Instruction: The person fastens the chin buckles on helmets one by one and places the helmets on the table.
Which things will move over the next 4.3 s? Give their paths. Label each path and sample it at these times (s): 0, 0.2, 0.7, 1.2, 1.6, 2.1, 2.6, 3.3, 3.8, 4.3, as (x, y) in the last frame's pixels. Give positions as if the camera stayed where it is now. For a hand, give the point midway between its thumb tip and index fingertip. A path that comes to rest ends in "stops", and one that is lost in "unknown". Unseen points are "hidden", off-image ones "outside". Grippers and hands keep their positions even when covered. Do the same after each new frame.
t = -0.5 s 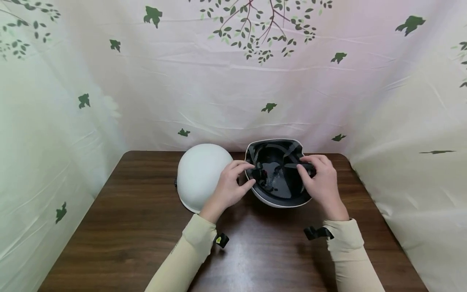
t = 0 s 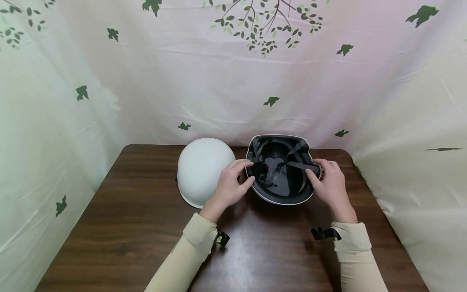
left hand: (257, 172) (255, 171) (256, 177) (260, 180) (261, 182) (265, 185) (265, 185) (265, 182) (291, 161) (312, 157)
right hand: (316, 167) (316, 166) (322, 162) (329, 155) (328, 153) (320, 155) (316, 154) (314, 152) (317, 151) (318, 150)

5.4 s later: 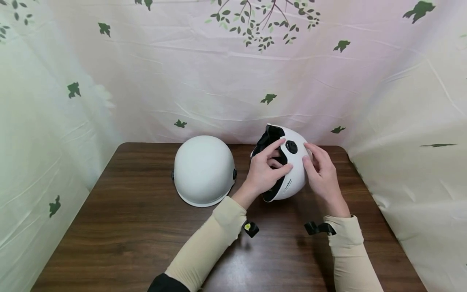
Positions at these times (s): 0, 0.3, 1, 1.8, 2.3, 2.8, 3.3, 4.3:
white helmet with black lining: (283, 163) (285, 164) (288, 164) (288, 166) (285, 166) (282, 167) (282, 169) (278, 173)
left hand: (293, 152) (287, 152) (277, 153) (267, 155) (263, 158) (259, 163) (259, 169) (247, 167)
right hand: (310, 151) (312, 150) (314, 149) (314, 151) (313, 153) (310, 158) (306, 161) (295, 169)

